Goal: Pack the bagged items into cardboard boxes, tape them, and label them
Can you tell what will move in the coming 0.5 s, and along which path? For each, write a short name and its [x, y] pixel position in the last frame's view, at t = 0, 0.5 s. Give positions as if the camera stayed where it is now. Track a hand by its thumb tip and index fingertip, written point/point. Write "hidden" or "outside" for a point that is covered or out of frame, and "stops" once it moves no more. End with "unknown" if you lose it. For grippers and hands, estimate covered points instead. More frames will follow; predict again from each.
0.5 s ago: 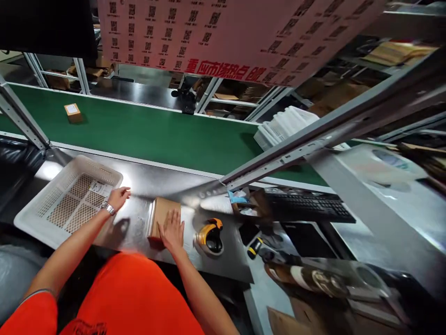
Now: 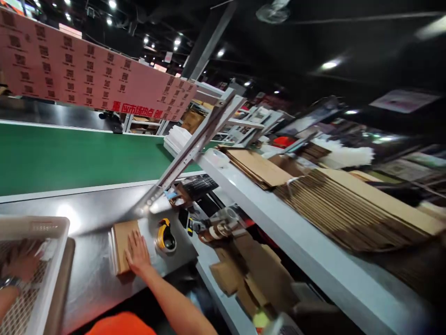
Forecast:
right hand: [127, 253]/[128, 235] [125, 244]/[125, 231]

